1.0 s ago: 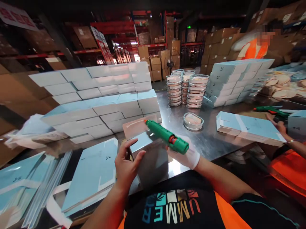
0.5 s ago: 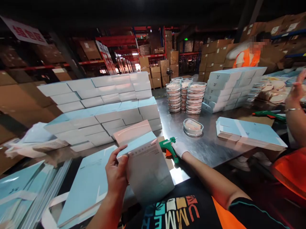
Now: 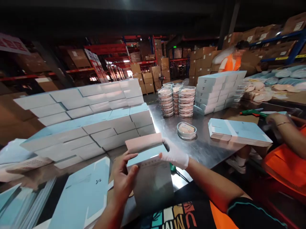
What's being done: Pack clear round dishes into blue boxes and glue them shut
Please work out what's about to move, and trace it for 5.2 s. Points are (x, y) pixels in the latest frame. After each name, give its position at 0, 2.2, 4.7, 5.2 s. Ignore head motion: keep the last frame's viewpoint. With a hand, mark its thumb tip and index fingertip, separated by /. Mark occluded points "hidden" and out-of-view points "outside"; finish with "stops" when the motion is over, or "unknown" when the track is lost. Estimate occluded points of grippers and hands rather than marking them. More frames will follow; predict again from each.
green hot glue gun: (173, 168) (173, 168) (166, 142) (166, 153)
light blue cardboard box: (150, 173) (156, 166) (139, 174) (144, 176)
clear round dish: (186, 130) (156, 151) hidden hidden
left hand: (137, 162)/(132, 157) (151, 185)/(144, 171) (133, 165)/(129, 162) unknown
right hand: (155, 156)/(152, 142) (168, 148)/(165, 137) (163, 148)/(165, 152) (157, 150)/(161, 152)

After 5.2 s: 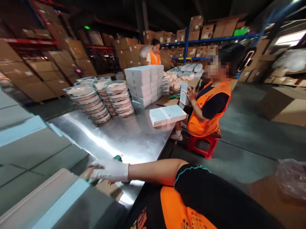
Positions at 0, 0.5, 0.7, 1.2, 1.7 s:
green hot glue gun: (104, 169) (93, 169) stops
light blue cardboard box: outside (76, 228) outside outside (51, 215)
right hand: (87, 174)/(97, 171) (89, 216)/(90, 189) (93, 204)/(85, 197) (89, 206)/(70, 194) (66, 200)/(71, 175)

